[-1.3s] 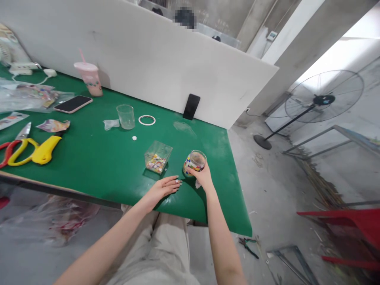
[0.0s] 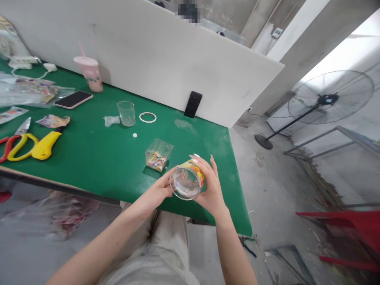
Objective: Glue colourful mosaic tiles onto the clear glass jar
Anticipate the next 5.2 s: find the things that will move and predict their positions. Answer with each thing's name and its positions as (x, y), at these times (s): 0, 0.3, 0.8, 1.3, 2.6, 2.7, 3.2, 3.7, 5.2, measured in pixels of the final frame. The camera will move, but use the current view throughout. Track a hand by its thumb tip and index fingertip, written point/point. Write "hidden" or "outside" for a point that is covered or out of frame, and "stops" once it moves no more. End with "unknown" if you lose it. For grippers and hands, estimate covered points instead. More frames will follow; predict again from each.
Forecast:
mosaic-covered glass jar: (188, 180) (187, 180) (184, 182) (183, 183) (185, 180) (186, 179) (208, 166) (206, 167) (193, 168)
left hand: (181, 190)/(184, 167) (182, 193)/(188, 170) (182, 194)/(186, 173) (183, 195)/(187, 173) (181, 194)/(187, 170) (181, 195)/(188, 170) (178, 193)/(177, 164) (175, 182)/(179, 174) (160, 143)/(162, 142)
right hand: (187, 185)/(192, 163) (187, 185)/(192, 164) (186, 186)/(190, 165) (184, 186)/(188, 166) (185, 185)/(191, 164) (186, 185)/(191, 163) (207, 170)/(209, 155) (214, 168)/(201, 158) (183, 176)/(196, 159)

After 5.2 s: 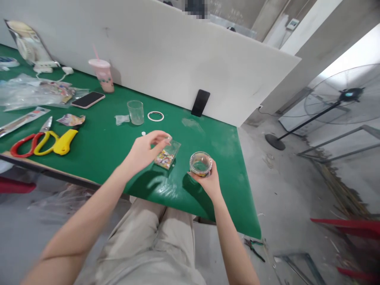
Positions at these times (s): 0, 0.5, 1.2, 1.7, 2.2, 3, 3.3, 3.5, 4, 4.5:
left hand: (168, 141)/(170, 140) (179, 159)/(178, 157) (171, 167)/(168, 166) (171, 163)/(169, 159) (173, 157)/(169, 157) (181, 145)/(178, 150) (176, 147)/(179, 150) (179, 148)/(177, 152) (179, 150)/(176, 152) (178, 147)/(176, 150)

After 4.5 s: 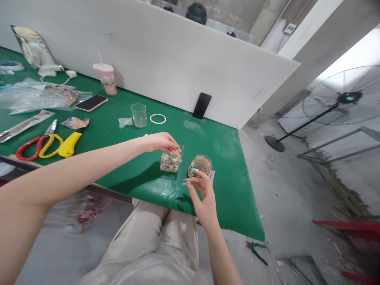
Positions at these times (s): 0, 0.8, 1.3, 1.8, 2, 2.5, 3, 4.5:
clear square tile container: (171, 159) (172, 157) (165, 146) stops
left hand: (183, 149)/(180, 152) (185, 175)/(182, 183) (172, 166)/(176, 165) (175, 163)/(178, 164) (178, 163)/(176, 165) (192, 197)/(185, 201) (193, 195)/(188, 203) (187, 183)/(192, 187)
right hand: (191, 185)/(194, 173) (208, 189)/(214, 179) (210, 190)/(215, 179) (216, 190)/(221, 179) (218, 186)/(221, 183) (203, 180)/(209, 190) (203, 179)/(213, 188) (202, 181)/(195, 182)

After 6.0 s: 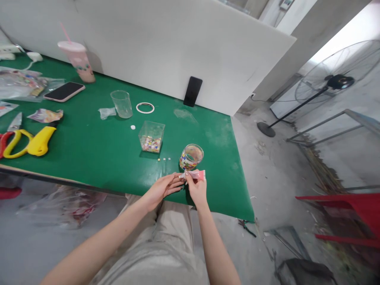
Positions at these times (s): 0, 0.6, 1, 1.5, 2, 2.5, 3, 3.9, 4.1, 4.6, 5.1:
mosaic-covered glass jar: (191, 157) (191, 157) (191, 157) (191, 157) (191, 157) (191, 157) (191, 158) (186, 164) (180, 170) (178, 173) (179, 174)
pink glue tube: (195, 175) (192, 175) (191, 176) (190, 177) (190, 179) (208, 173) (208, 171) (207, 167) stops
small cream mosaic tile: (180, 177) (180, 177) (180, 177) (180, 178) (180, 178) (179, 176) (167, 172) (165, 166) hidden hidden hidden
left hand: (176, 174)/(183, 175) (178, 178)/(183, 176) (181, 180)/(184, 176) (183, 179)/(185, 177) (182, 179)/(185, 177) (180, 178)/(182, 176) (165, 178)/(170, 171) (163, 176)/(168, 165) (165, 178)/(172, 160) (173, 183)/(181, 170) (177, 186)/(184, 171)
right hand: (187, 172)/(185, 175) (186, 173)/(184, 175) (186, 173)/(184, 176) (186, 175)/(185, 181) (186, 176)/(186, 184) (201, 174)/(212, 165) (190, 168)/(205, 150) (177, 172)/(192, 152) (176, 179)/(186, 153) (176, 181)/(184, 157) (178, 182)/(184, 158)

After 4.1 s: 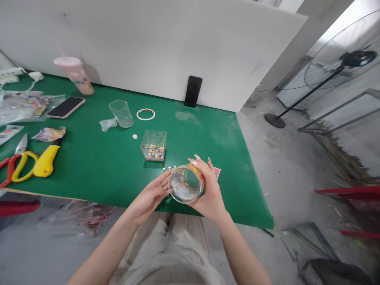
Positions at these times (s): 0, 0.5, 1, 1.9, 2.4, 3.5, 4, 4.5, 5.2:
mosaic-covered glass jar: (187, 184) (185, 187) (186, 189) (185, 193) (185, 195) (203, 177) (204, 170) (192, 164) (192, 164)
left hand: (172, 192)/(178, 170) (181, 198)/(189, 182) (185, 201)/(192, 182) (188, 203)/(195, 192) (184, 198)/(194, 184) (171, 194)/(179, 160) (163, 176)/(159, 171) (168, 170)/(162, 167) (168, 167)/(162, 174)
right hand: (183, 192)/(192, 165) (184, 195)/(190, 170) (186, 196)/(190, 171) (187, 197)/(189, 174) (187, 198)/(189, 176) (191, 190)/(204, 161) (203, 175)/(203, 156) (180, 171)/(196, 155) unknown

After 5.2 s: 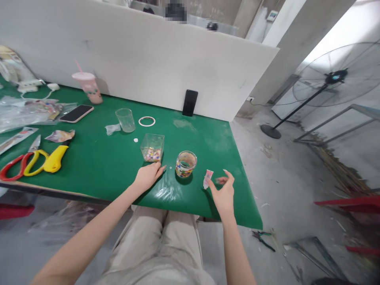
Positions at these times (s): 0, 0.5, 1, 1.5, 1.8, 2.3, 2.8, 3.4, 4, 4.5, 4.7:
pink glue tube: (208, 179) (208, 178) (200, 183) (195, 182) (194, 183) (193, 184) (193, 184) (191, 184) (190, 185) (189, 185) (187, 186)
left hand: (165, 167)/(159, 173) (175, 170)/(169, 185) (181, 177)/(175, 189) (179, 178)/(176, 189) (178, 179)/(179, 188) stops

